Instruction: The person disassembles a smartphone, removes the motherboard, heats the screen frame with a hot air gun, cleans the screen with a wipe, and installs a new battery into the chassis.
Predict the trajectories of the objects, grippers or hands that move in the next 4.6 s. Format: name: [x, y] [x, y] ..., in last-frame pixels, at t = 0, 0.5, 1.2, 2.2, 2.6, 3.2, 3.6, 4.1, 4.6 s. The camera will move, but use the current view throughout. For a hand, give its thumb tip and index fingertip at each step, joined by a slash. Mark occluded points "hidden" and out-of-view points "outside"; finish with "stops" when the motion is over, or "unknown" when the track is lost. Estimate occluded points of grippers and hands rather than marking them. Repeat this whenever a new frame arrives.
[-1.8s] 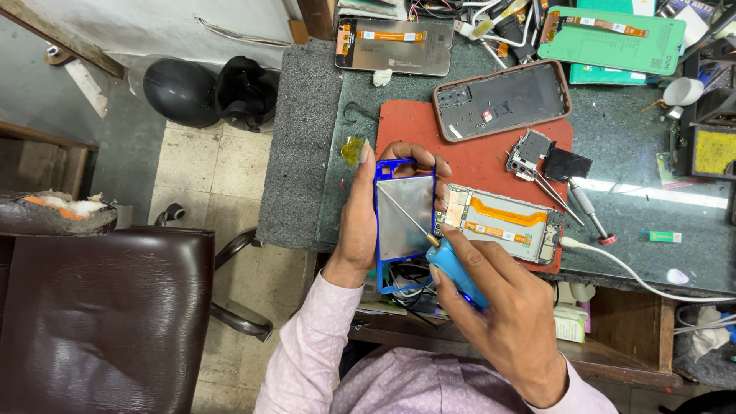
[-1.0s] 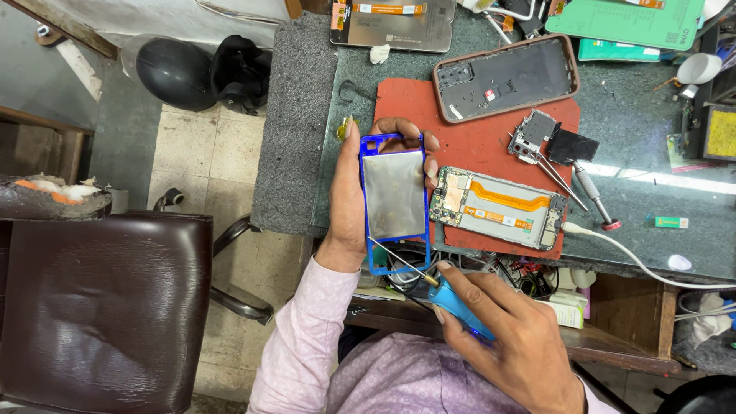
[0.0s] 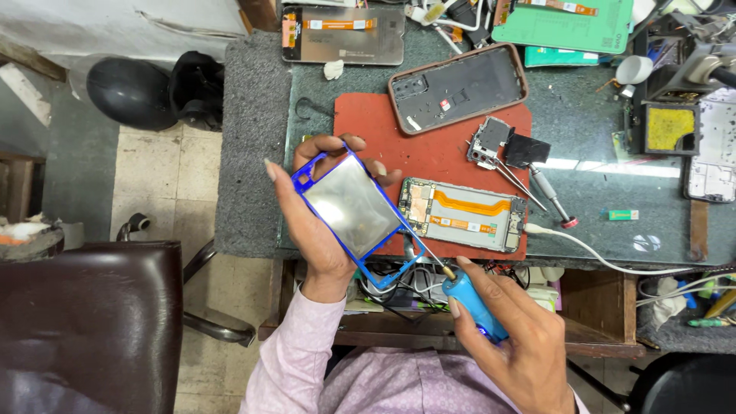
blue phone frame with silver plate: [357, 214] [355, 214] [361, 219] [398, 193] [552, 176] [592, 161] stops
light blue electric glue remover tool: [473, 305] [467, 305] [465, 297] [553, 287] [587, 309] [594, 312] [529, 297] [500, 309] [544, 304]
left hand: [263, 166]/[332, 146] [261, 167]/[328, 148] [270, 165]/[337, 151] [302, 142]/[367, 115] [572, 77]/[553, 100] [606, 105]/[598, 65] [488, 211]/[489, 203] [434, 220]/[433, 219] [262, 171]/[275, 181]
right hand: [458, 306]/[465, 258] [452, 306]/[461, 258] [450, 301]/[457, 252] [554, 277]/[567, 240] [594, 301]/[607, 264] [600, 303]/[616, 269] [513, 297]/[532, 253] [480, 310]/[499, 262] [530, 302]/[550, 266]

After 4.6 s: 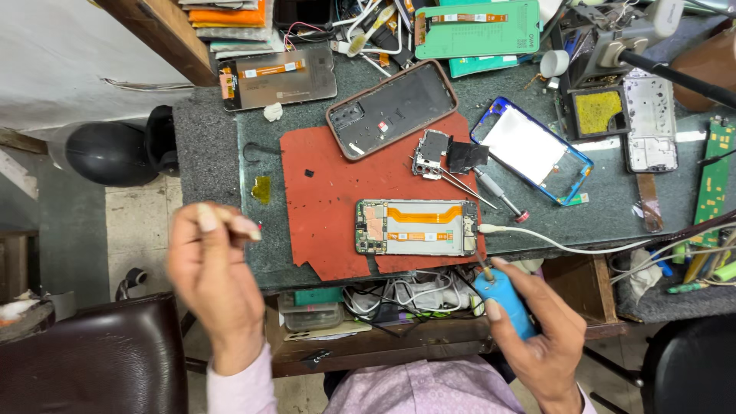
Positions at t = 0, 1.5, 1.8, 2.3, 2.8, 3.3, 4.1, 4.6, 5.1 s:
light blue electric glue remover tool: [504, 301] [469, 316] [470, 315] [470, 315] [473, 311] stops
left hand: [209, 217]/[223, 224] [372, 247]/[361, 182] [362, 240]/[343, 180] [280, 252]/[227, 205] [175, 244]/[101, 223] [363, 228]/[346, 174] [244, 190]/[217, 155] [244, 214]/[220, 164] [208, 196]/[197, 150]
right hand: [491, 301]/[504, 263] [457, 315]/[470, 280] [457, 312]/[471, 280] [456, 313]/[469, 279] [459, 308]/[474, 274] [463, 304]/[477, 271] [462, 303]/[474, 270] stops

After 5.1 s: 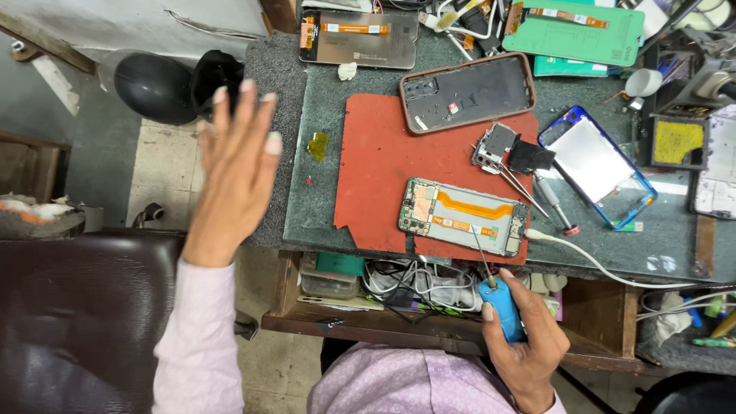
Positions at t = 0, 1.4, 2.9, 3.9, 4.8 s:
light blue electric glue remover tool: [501, 308] [502, 309] [532, 310] [555, 339] [555, 333]
opened smartphone with black screen and orange flex cables: [463, 216] [463, 216] [479, 219] stops
left hand: [269, 141]/[265, 94] [328, 178]/[299, 123] [460, 259]/[449, 179] [513, 260]/[559, 218] [504, 264]/[553, 229]
right hand: [490, 302]/[510, 271] [489, 306]/[509, 274] [511, 311]/[529, 274] [559, 313]/[551, 294] [557, 311]/[551, 292]

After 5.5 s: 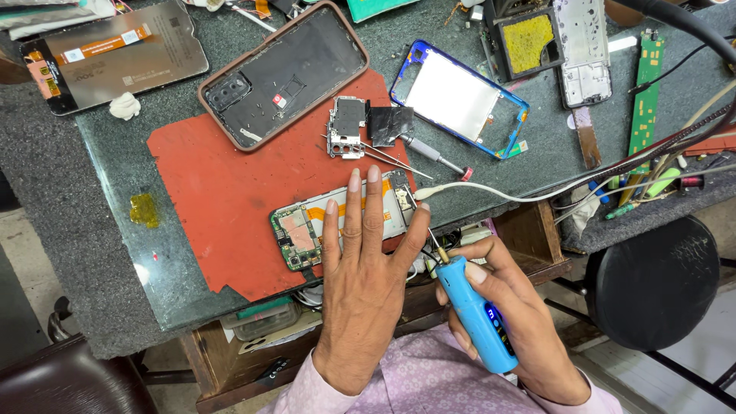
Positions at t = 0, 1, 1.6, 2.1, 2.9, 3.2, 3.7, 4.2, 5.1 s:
light blue electric glue remover tool: [475, 313] [529, 164] [512, 99] stops
opened smartphone with black screen and orange flex cables: [343, 221] [346, 218] [341, 241] [326, 227] [341, 235] [341, 247] [344, 251] [344, 248] [337, 231]
left hand: [391, 251]/[422, 202] [376, 266]/[321, 209] [335, 285]/[293, 234] [291, 265]/[230, 213] [294, 271]/[304, 236] [275, 280]/[262, 229] [264, 269]/[259, 229] [270, 268]/[259, 225] [327, 265]/[250, 219]
right hand: [474, 267]/[453, 258] [509, 176]/[537, 132] [402, 246]/[405, 174] [399, 226]/[374, 208] [395, 238]/[380, 220] [398, 246]/[380, 218] [397, 250]/[386, 224] [395, 249]/[380, 225] [404, 191]/[396, 172]

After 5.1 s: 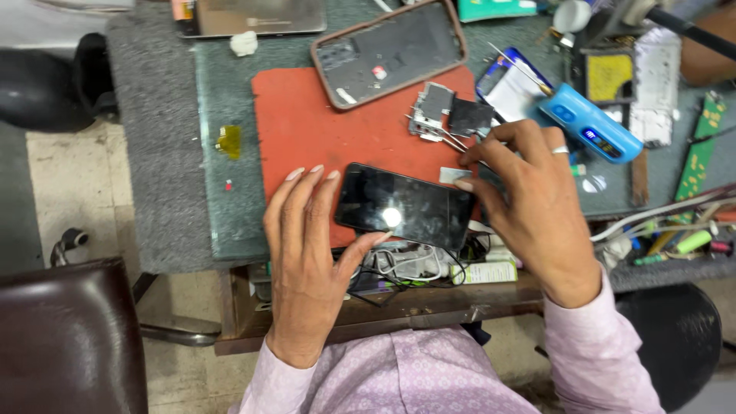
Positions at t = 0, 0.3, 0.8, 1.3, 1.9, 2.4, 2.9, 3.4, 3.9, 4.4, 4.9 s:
small silver razor blade: [454, 176] [450, 180] [346, 175] [339, 176] [340, 170] [337, 184] [336, 198] [331, 211] [339, 203] [344, 199] [407, 224]
left hand: [384, 236]/[332, 175] [380, 242]/[318, 167] [367, 235]/[322, 164] [369, 235]/[323, 162] [367, 236]/[313, 158] [366, 237]/[312, 156] [364, 237]/[310, 155] [360, 238]/[308, 157] [360, 241]/[310, 155] [360, 245]/[318, 159] [384, 263]/[351, 202]
right hand: [469, 185]/[469, 165] [464, 185]/[469, 175] [367, 182]/[362, 167] [361, 180]/[357, 166] [357, 177]/[361, 167] [355, 189]/[360, 179] [353, 204]/[352, 193] [354, 214]/[351, 201] [354, 203]/[354, 192] [363, 198]/[365, 188] [426, 228]/[425, 214]

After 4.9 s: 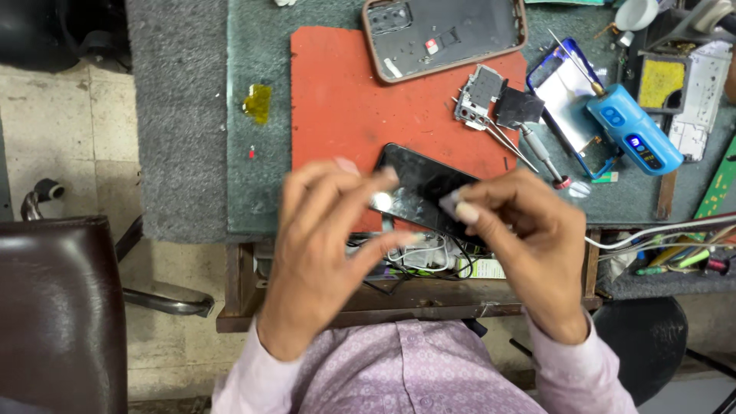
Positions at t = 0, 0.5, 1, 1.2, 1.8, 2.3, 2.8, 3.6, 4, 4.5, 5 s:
small silver razor blade: [453, 204] [500, 231] [522, 196] [518, 191] [498, 177] [515, 183] [517, 198] [497, 166] [478, 168] [463, 170] [490, 159]
left hand: [418, 243]/[392, 172] [409, 227]/[411, 220] [465, 258]/[472, 202] [468, 257]/[475, 203] [425, 234]/[426, 198] [429, 232]/[429, 202] [433, 227]/[414, 164] [410, 192]/[405, 173] stops
right hand: [464, 211]/[465, 195] [510, 242]/[506, 219] [525, 200]/[529, 182] [520, 191]/[525, 175] [500, 175]/[503, 163] [515, 182]/[520, 169] [529, 206]/[536, 192] [498, 172]/[516, 153] [482, 172]/[496, 155] [475, 172]/[487, 155] [493, 158]/[511, 135]

